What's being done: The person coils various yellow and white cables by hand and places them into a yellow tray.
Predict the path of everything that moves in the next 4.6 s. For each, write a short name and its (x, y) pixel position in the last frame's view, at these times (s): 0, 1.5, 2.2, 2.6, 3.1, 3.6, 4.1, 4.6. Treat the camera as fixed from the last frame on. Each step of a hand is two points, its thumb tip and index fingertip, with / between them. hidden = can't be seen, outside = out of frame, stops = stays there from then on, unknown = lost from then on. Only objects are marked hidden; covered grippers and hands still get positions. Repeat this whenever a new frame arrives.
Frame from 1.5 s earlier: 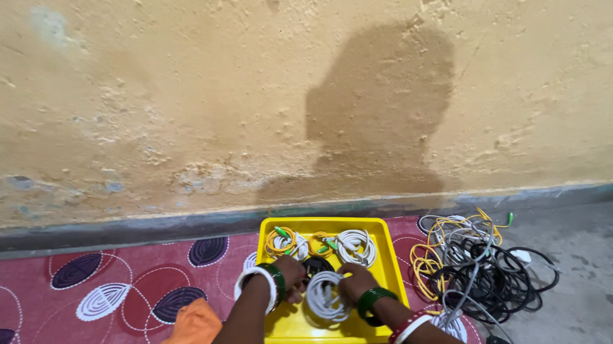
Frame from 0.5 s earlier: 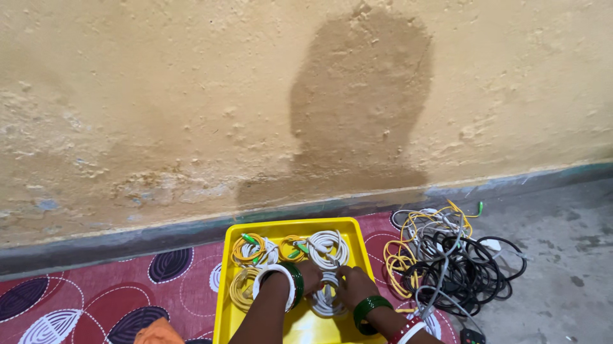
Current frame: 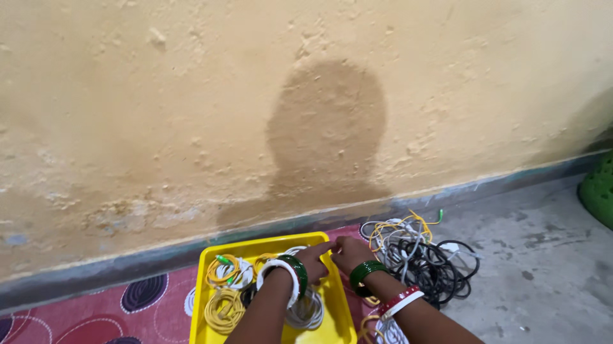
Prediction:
yellow ethernet cable: (370, 315) (370, 231) (363, 249) (372, 220) (357, 223) (335, 216) (325, 231) (358, 247)
left hand: (325, 271)/(336, 245) (345, 255)/(335, 215) (360, 254)/(347, 232) (357, 266)/(347, 228) (363, 231)/(365, 227) (325, 210)/(333, 216) (313, 234)/(311, 228) (320, 252)/(318, 244)
right hand: (334, 255)/(335, 249) (390, 176)/(395, 169) (361, 208)/(342, 186) (368, 187)/(361, 164) (352, 208)/(348, 183) (356, 232)/(349, 234) (354, 218)/(342, 236) (389, 197)/(384, 200)

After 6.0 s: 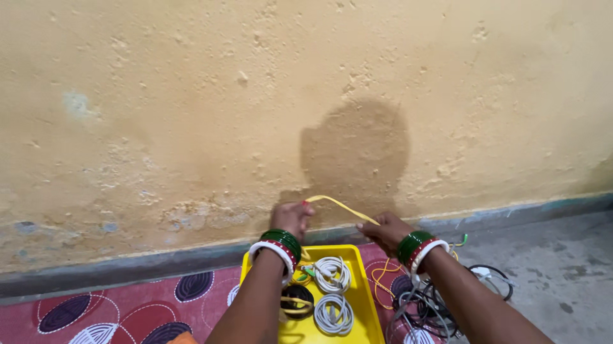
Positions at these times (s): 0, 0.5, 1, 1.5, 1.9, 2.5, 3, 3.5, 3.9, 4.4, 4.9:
yellow ethernet cable: (330, 201) (311, 203) (280, 294) (293, 273) (282, 275) (315, 235) (322, 219) (326, 238) (333, 223) (347, 214) (338, 207)
left hand: (306, 207)/(309, 212) (277, 233)/(284, 242) (260, 311)/(262, 271) (292, 272)/(288, 278) (269, 265)/(268, 266) (311, 241)/(311, 252) (307, 229)/(305, 241) (322, 250)/(329, 266) (335, 227)/(338, 246) (340, 241)/(340, 259) (338, 260)/(341, 269)
right hand: (357, 227)/(374, 239) (366, 208)/(373, 224) (306, 293)/(313, 299) (301, 276)/(308, 285) (298, 292)/(306, 286) (323, 227)/(337, 241) (340, 212)/(354, 226) (343, 208)/(327, 231) (341, 185)/(323, 179) (351, 190)/(355, 178) (335, 218)/(326, 197)

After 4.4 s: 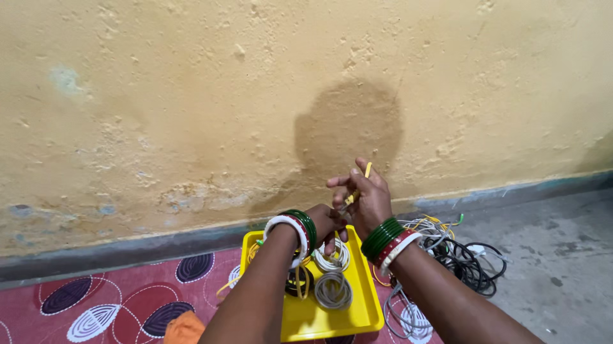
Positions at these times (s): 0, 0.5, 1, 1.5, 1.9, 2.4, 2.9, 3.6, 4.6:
yellow ethernet cable: (351, 197) (342, 189) (328, 209) (323, 188) (327, 189) (326, 200) (314, 211) (354, 176) (337, 224)
left hand: (344, 224)/(345, 242) (343, 243)/(345, 252) (318, 207)/(314, 214) (306, 185)/(313, 204) (321, 226)/(319, 233) (321, 231)/(319, 235) (303, 193)/(298, 203) (348, 197)/(338, 214) (328, 223)/(328, 225)
right hand: (357, 172)/(359, 159) (339, 201)/(330, 180) (330, 218)/(337, 232) (339, 170)/(317, 180) (329, 174)/(320, 172) (316, 211)/(324, 206) (328, 218)/(334, 240) (366, 146)/(350, 153) (346, 224)/(354, 235)

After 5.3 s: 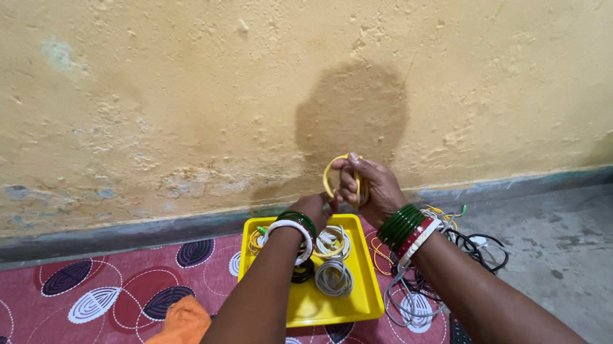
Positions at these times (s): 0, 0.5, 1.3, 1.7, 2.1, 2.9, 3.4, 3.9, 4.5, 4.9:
yellow ethernet cable: (345, 180) (365, 194) (362, 224) (365, 217) (372, 206) (308, 200) (319, 210) (331, 215) (339, 219) (339, 221)
left hand: (326, 216)/(331, 208) (341, 243)/(348, 248) (347, 211)/(354, 205) (351, 214)/(353, 208) (364, 186)/(358, 206) (302, 175)/(290, 188) (317, 180)/(310, 195) (331, 186)/(320, 193) (337, 194)/(333, 209) (338, 197)/(335, 210)
right hand: (355, 155)/(335, 170) (354, 186)/(357, 189) (356, 210)/(349, 227) (368, 189)/(356, 223) (383, 173)/(357, 206) (367, 197)/(346, 225) (366, 238)/(374, 245) (361, 220)/(351, 216) (372, 216)/(363, 216) (372, 225)/(366, 218)

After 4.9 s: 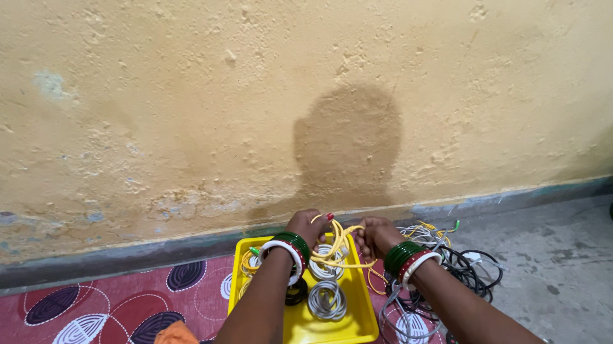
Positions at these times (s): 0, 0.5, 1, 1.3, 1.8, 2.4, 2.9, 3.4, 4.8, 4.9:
yellow ethernet cable: (333, 240) (336, 234) (337, 225) (331, 225) (321, 216) (307, 217) (319, 228) (335, 228) (315, 215) (309, 214)
left hand: (331, 216)/(329, 229) (334, 210)/(333, 222) (332, 199)/(331, 210) (330, 204)/(323, 210) (318, 197)/(319, 209) (299, 202)/(296, 214) (315, 205)/(313, 214) (334, 206)/(328, 216) (307, 204)/(303, 212) (302, 200)/(294, 213)
right hand: (366, 242)/(360, 236) (349, 230)/(335, 230) (345, 211)/(341, 206) (337, 237)/(337, 210) (326, 227)/(327, 216) (310, 219)/(296, 206) (362, 201)/(361, 201) (341, 225)/(330, 225) (314, 219)/(308, 209) (307, 214)/(301, 211)

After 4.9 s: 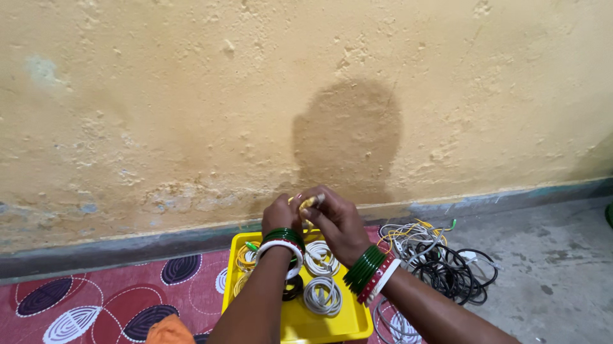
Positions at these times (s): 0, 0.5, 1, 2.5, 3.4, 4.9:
yellow ethernet cable: (306, 210) (341, 224) (333, 219) (330, 218) (314, 205) (345, 228)
left hand: (300, 195)/(291, 209) (340, 204)/(329, 208) (330, 201)/(319, 206) (331, 197)/(325, 206) (310, 187)/(306, 200) (346, 204)/(336, 215)
right hand: (304, 210)/(298, 207) (365, 178)/(370, 174) (336, 175)/(333, 169) (344, 208)/(338, 203) (311, 218)/(315, 200) (351, 197)/(357, 210)

